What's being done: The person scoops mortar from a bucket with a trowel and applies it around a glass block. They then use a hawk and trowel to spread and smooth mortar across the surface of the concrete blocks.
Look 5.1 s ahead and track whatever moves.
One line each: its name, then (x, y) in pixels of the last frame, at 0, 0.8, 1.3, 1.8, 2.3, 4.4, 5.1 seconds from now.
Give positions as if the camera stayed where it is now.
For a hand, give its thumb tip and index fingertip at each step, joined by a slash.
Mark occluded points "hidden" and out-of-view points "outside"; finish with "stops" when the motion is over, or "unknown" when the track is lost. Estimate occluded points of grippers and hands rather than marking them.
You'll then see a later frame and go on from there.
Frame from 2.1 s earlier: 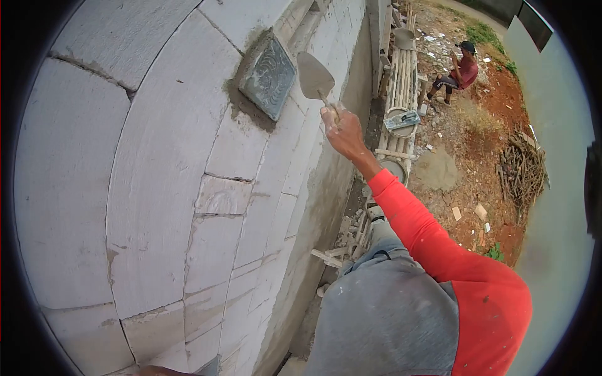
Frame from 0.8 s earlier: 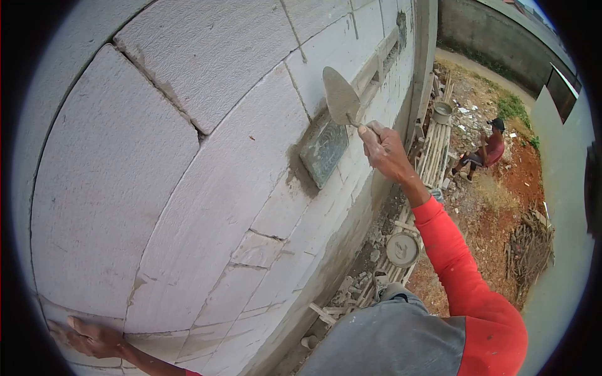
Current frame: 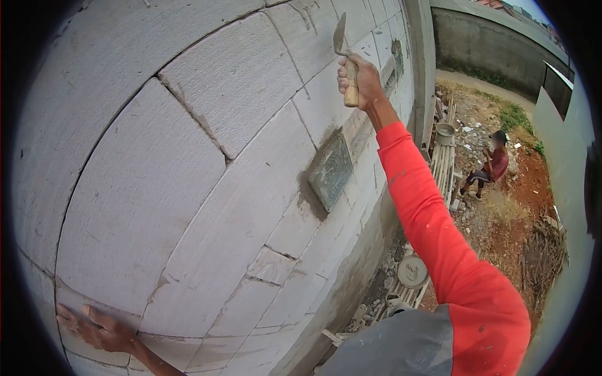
pointed steel trowel with wooden handle: (341, 45) (380, 69) (352, 77) (311, 109) (328, 31) hidden (423, 304)
right hand: (344, 55)/(333, 67) (380, 79)/(375, 85) (361, 87)/(360, 95) (338, 119)/(344, 122) (340, 47)/(346, 62) (419, 349)/(429, 353) (416, 317)/(423, 316)

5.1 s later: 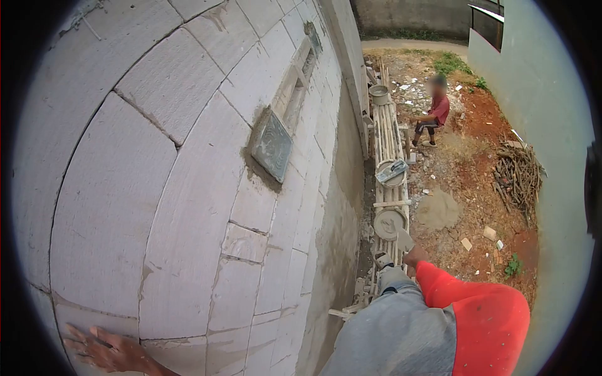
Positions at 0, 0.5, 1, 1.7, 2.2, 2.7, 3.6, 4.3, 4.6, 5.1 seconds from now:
pointed steel trowel with wooden handle: (405, 243) (414, 236) (421, 230) (442, 212) (441, 187) (438, 162) (320, 59) (315, 62) (315, 62) (351, 77)
left hand: (90, 328)/(68, 325) (86, 329)/(74, 325) (198, 234)/(196, 210) (207, 158)/(178, 156) (203, 162)/(177, 163) (196, 167)/(173, 176) (243, 82)/(231, 88) (289, 70)/(293, 75) (311, 73)/(296, 83) (299, 74)/(295, 82)
right hand: (405, 256)/(412, 254) (438, 304)/(443, 304) (426, 242)/(432, 243) (446, 220)/(450, 224) (455, 245)/(463, 249) (441, 173)/(446, 177) (316, 64)/(318, 70) (311, 66)/(314, 73) (312, 65)/(316, 72) (352, 80)/(353, 82)

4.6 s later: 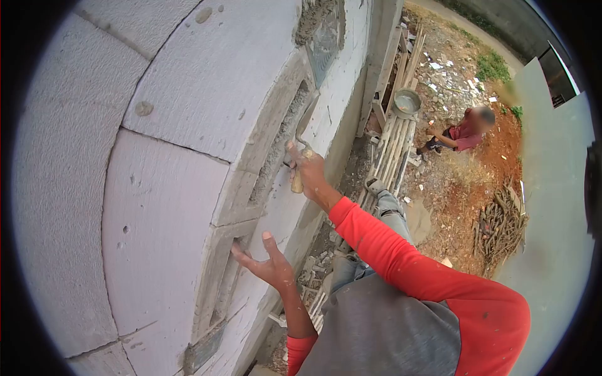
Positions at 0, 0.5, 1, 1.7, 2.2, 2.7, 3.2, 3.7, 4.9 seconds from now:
pointed steel trowel with wooden handle: (303, 126) (375, 122) (389, 66) outside outside outside outside outside (314, 7)
left hand: (266, 234)/(232, 242) (246, 199)/(231, 229) (249, 194)/(230, 228) (247, 202)/(234, 229) (247, 200)/(237, 227) (249, 196)/(237, 224) (248, 201)/(236, 228) stops
right hand: (289, 144)/(295, 156) (373, 136)/(373, 143) (391, 80)/(391, 84) outside outside outside outside outside outside

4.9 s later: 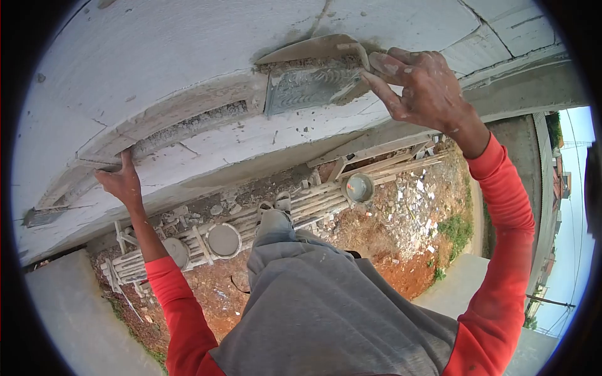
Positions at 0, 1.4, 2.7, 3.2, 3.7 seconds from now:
pointed steel trowel with wooden handle: (322, 49) (322, 28) hidden hidden (343, 78)
right hand: (376, 76)/(381, 61) (358, 83)/(363, 62) unknown

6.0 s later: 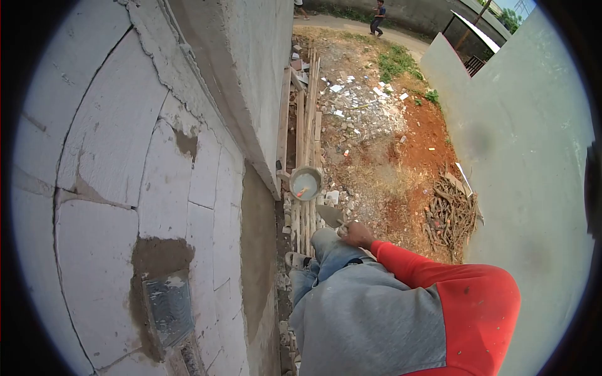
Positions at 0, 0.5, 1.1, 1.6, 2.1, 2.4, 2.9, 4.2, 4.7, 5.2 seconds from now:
pointed steel trowel with wooden handle: hidden (224, 190) (188, 224) (184, 227) (201, 230) (201, 233) (210, 220) (193, 249) (190, 252) (203, 228)

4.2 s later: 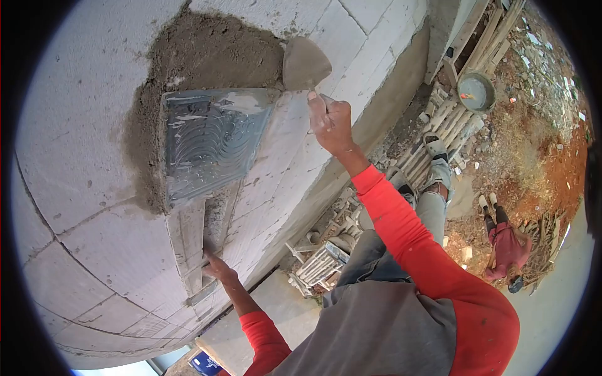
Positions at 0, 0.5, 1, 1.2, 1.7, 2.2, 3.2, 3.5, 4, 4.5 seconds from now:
pointed steel trowel with wooden handle: (307, 69) (301, 70) (341, 46) (336, 44) (267, 54) (225, 57) (213, 2) (199, 43) (214, 26) (261, 40)
right hand: (310, 95)/(316, 116) (322, 84)/(333, 96) (315, 94)/(323, 110) (330, 79)/(330, 98) (294, 61)/(315, 72) (270, 64)/(306, 74) (239, 47)/(271, 70) (238, 68)/(267, 82) (237, 60)/(267, 80) (287, 55)/(316, 73)

